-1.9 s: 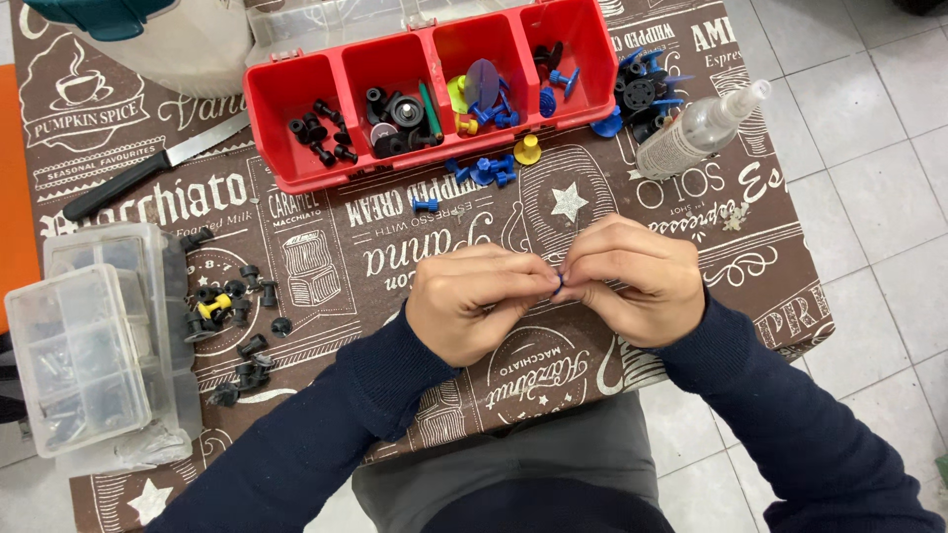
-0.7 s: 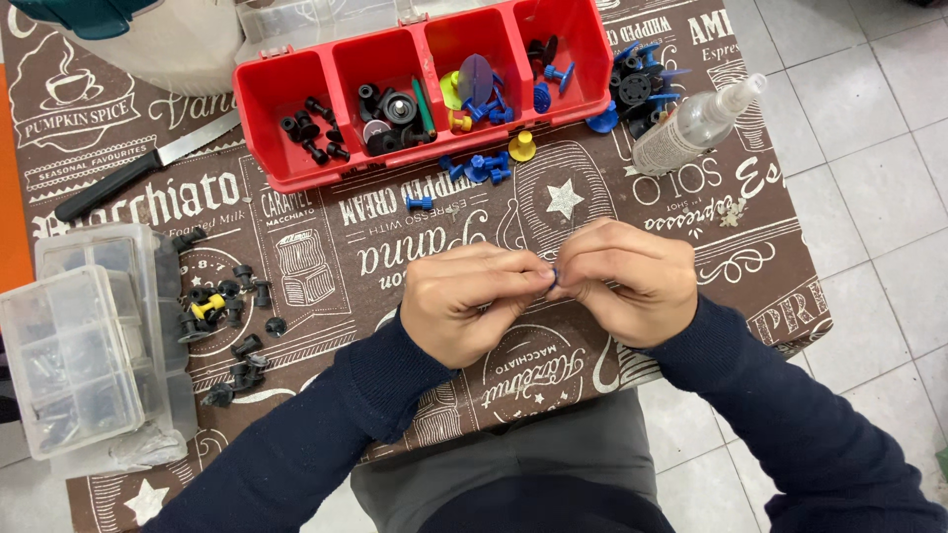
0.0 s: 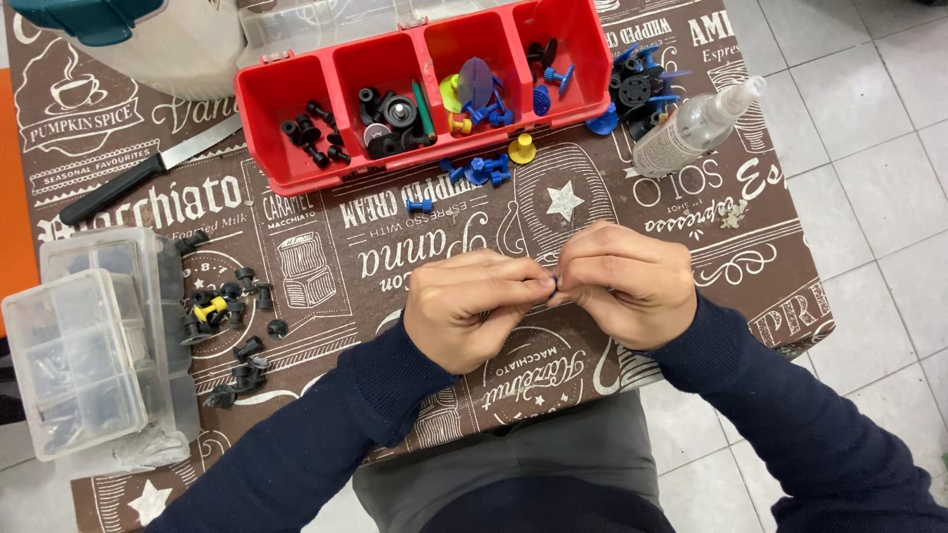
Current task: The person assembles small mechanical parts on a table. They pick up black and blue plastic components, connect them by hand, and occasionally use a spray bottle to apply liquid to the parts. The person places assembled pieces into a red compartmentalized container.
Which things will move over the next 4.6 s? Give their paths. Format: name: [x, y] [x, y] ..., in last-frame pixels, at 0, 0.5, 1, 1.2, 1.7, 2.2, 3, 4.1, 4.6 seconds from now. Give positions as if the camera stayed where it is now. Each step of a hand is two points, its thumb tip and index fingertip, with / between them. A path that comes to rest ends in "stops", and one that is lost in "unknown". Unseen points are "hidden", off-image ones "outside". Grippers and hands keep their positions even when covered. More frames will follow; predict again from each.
right hand: [548, 277]/[562, 290] [548, 280]/[563, 283] [548, 279]/[562, 293] [548, 276]/[564, 295] [554, 281]/[574, 290] [553, 276]/[561, 291] [559, 274]/[572, 278] [569, 272]/[567, 292] [564, 265]/[569, 290]

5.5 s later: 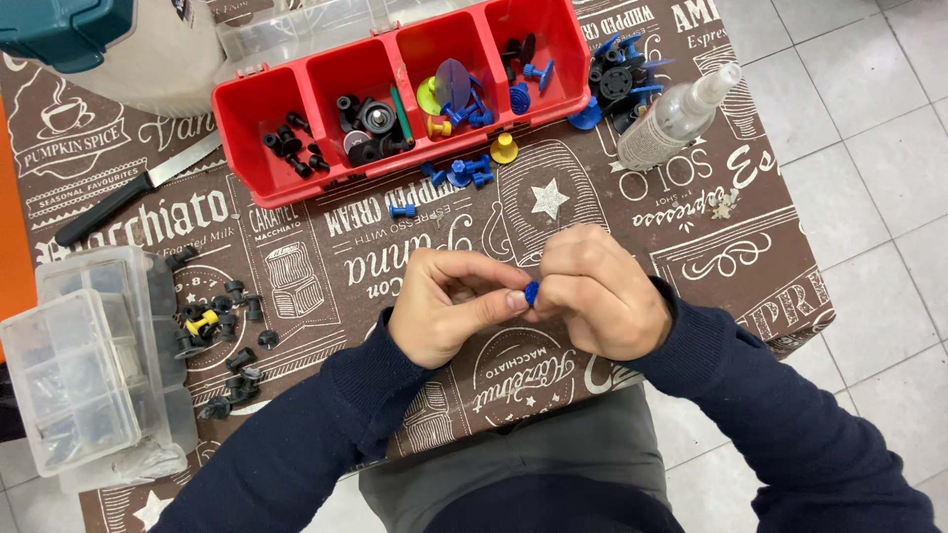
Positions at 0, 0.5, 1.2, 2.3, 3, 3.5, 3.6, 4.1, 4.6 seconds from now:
small blue plastic tab: [532, 293] [527, 283] [512, 271] [503, 294] [479, 259] hidden hidden hidden hidden
left hand: [531, 305]/[533, 281] [522, 290]/[531, 261] [523, 282]/[523, 264] [517, 298]/[505, 220] [499, 270]/[482, 247] [500, 253]/[503, 254] [502, 257]/[508, 269] [515, 272]/[515, 300] [519, 264]/[519, 292]
right hand: [539, 283]/[537, 304] [564, 287]/[562, 290] [736, 185]/[738, 177] [517, 335]/[518, 257] [489, 290]/[489, 273] [533, 67]/[539, 20] [549, 72]/[537, 53] [736, 76]/[740, 70] [613, 91]/[612, 57]

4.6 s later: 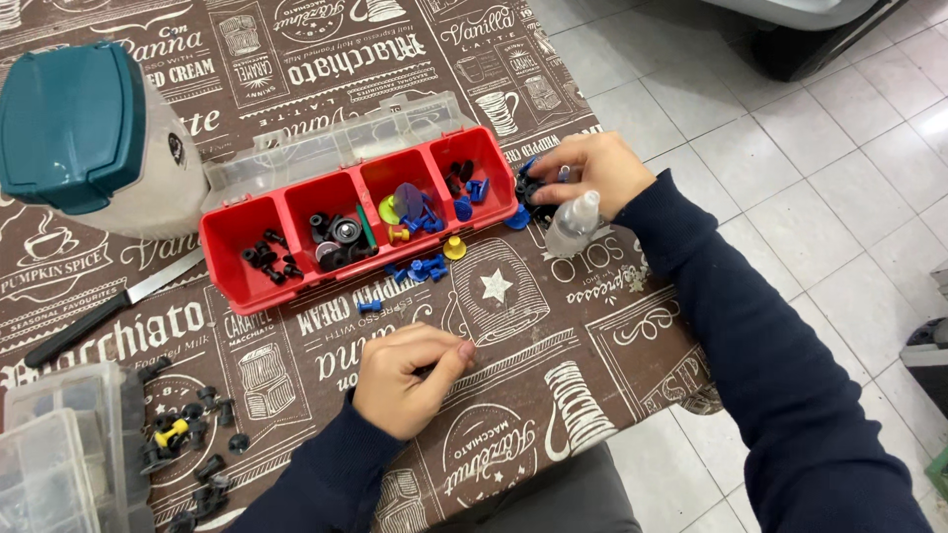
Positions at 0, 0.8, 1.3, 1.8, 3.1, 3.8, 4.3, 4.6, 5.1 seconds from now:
clear spray bottle: [572, 225] [572, 225] [572, 225] [580, 230] [630, 204] stops
small black plastic tab: [529, 187] [589, 234] hidden hidden hidden hidden hidden hidden hidden
wide black plastic tab: hidden hidden hidden hidden [557, 238] [478, 344] [457, 192] [448, 182] [448, 182]
wide blue plastic tab: [517, 218] [517, 218] [517, 218] [517, 218] [517, 218] [517, 218] [517, 218] [517, 218] [510, 236]
left hand: [469, 345]/[472, 369] [484, 361]/[478, 344] [442, 336]/[448, 333] [457, 348]/[465, 343] [460, 348]/[468, 345] [466, 348]/[463, 332] [452, 345]/[460, 336] [456, 346]/[463, 341] [459, 345]/[465, 342]
right hand: [533, 200]/[530, 175] [593, 251]/[596, 241] [491, 215]/[479, 216] [560, 229]/[646, 147] [565, 242]/[566, 236] [491, 331]/[477, 315] [483, 187]/[472, 183] [518, 188]/[507, 185] [513, 237]/[511, 223]

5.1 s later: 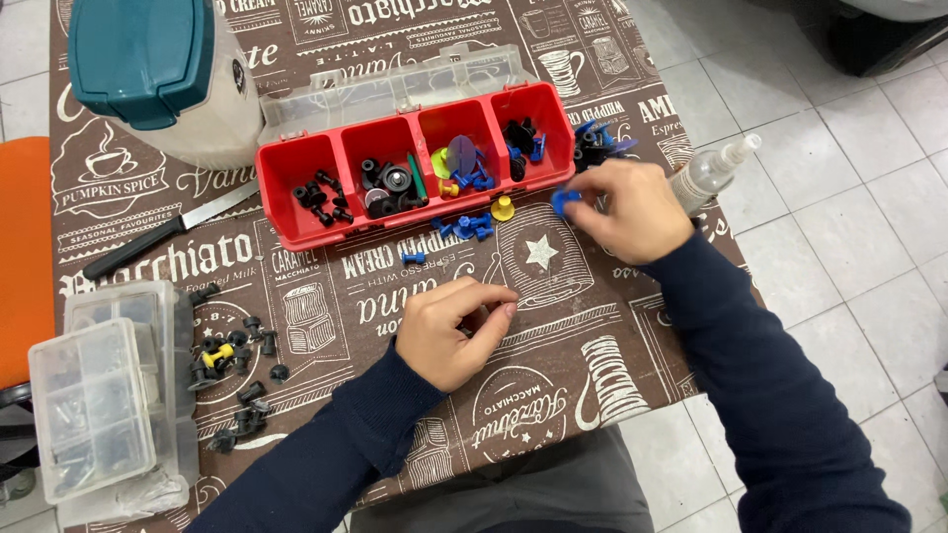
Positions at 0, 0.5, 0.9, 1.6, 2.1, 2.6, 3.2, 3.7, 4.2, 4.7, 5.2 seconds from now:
wide blue plastic tab: [566, 201] [509, 286] [507, 283] [501, 270] [497, 269] [485, 276] [506, 264] [491, 286] [487, 301] [502, 283] [508, 279]
left hand: [509, 303]/[516, 301] [512, 298]/[505, 264] [500, 283]/[495, 270] [489, 280]/[486, 267] [487, 275]/[482, 266] [479, 281]/[480, 269] [473, 278]/[477, 266] [483, 282]/[485, 266] [485, 295]/[483, 279] [475, 278]/[480, 269] [496, 292]/[497, 290]
right hand: [569, 202]/[569, 188] [520, 294]/[498, 281] [522, 286]/[503, 270] [501, 283]/[502, 270] [494, 283]/[488, 255] [504, 288]/[488, 289] [512, 266]/[512, 253] [502, 286]/[505, 297] [506, 320]/[498, 320] [511, 291]/[509, 263] [521, 279]/[513, 258]

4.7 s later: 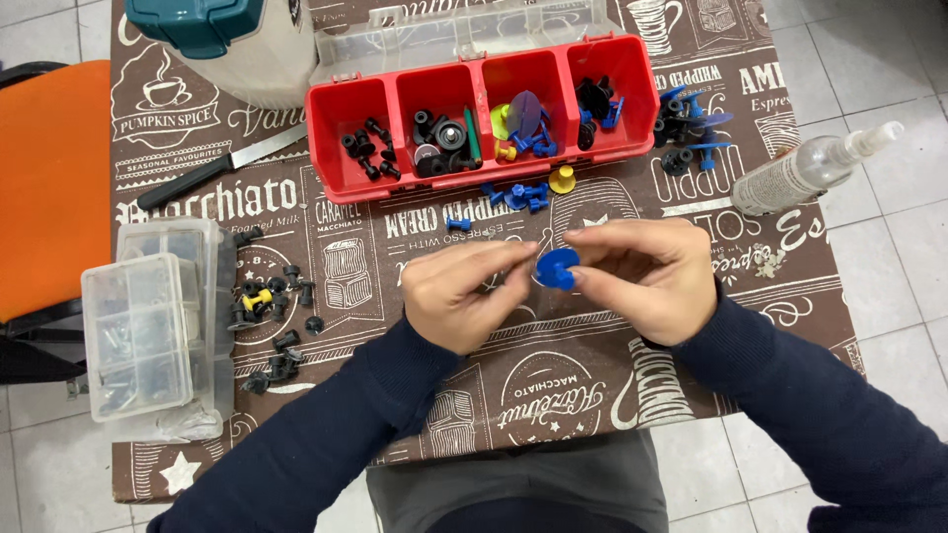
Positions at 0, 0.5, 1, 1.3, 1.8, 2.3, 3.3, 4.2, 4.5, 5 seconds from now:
clear spray bottle: [804, 172] [804, 172] [804, 172] [804, 172] [804, 172] [804, 172] [804, 172] [617, 311] stops
wide blue plastic tab: [557, 268] [564, 264] [560, 261] [559, 262] [557, 257] [552, 255] [555, 286] stops
left hand: [527, 260]/[534, 250] [550, 278]/[551, 277] [547, 273]/[549, 271] [546, 269]/[542, 271] [547, 266]/[545, 259] [536, 262]/[539, 258] [572, 304]/[561, 268] [567, 316]/[568, 270] stops
right hand: [565, 278]/[567, 247] [577, 266]/[572, 241] [579, 254]/[566, 238] [572, 257]/[553, 246] [572, 260]/[553, 257] [563, 264]/[547, 270] [794, 195]/[882, 178] [587, 331]/[579, 269] stops

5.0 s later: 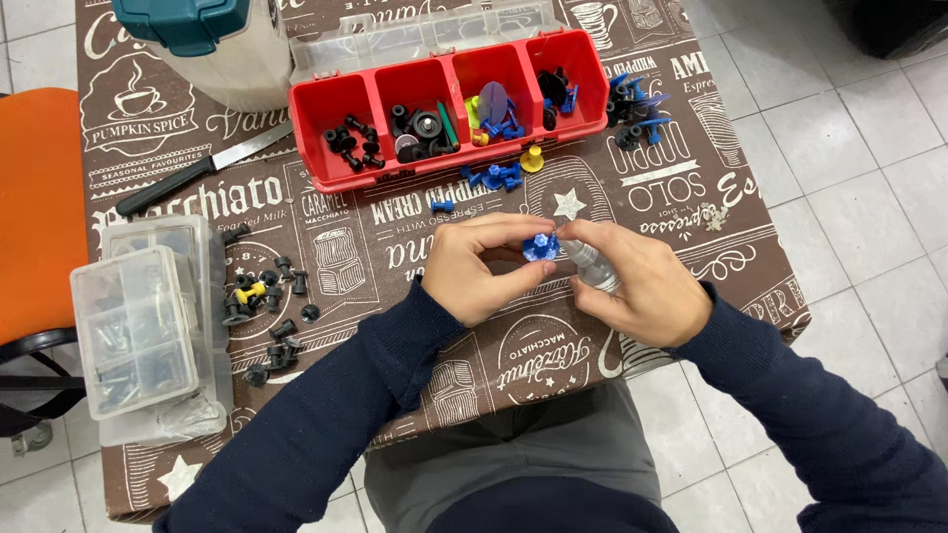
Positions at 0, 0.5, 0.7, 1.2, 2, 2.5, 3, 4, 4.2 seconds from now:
clear spray bottle: [591, 262] [596, 258] [662, 188] [742, 118] [726, 119] stops
wide blue plastic tab: [541, 246] [537, 240] [537, 234] [539, 225] [517, 216] [532, 225] [531, 227] [541, 241] [538, 231]
left hand: [551, 265]/[550, 227] [544, 253]/[552, 221] [535, 246]/[551, 219] [535, 234]/[549, 208] [530, 228]/[537, 213] [532, 230]/[550, 254] [533, 236]/[535, 251] [543, 254]/[551, 248] [538, 244]/[549, 229]
right hand: [571, 281]/[557, 224] [570, 276]/[562, 213] [634, 219]/[661, 138] [722, 127]/[785, 72] [546, 209]/[545, 196] [545, 221]/[539, 213] [541, 226]/[538, 228] [548, 246]/[552, 242] [548, 240]/[553, 237]

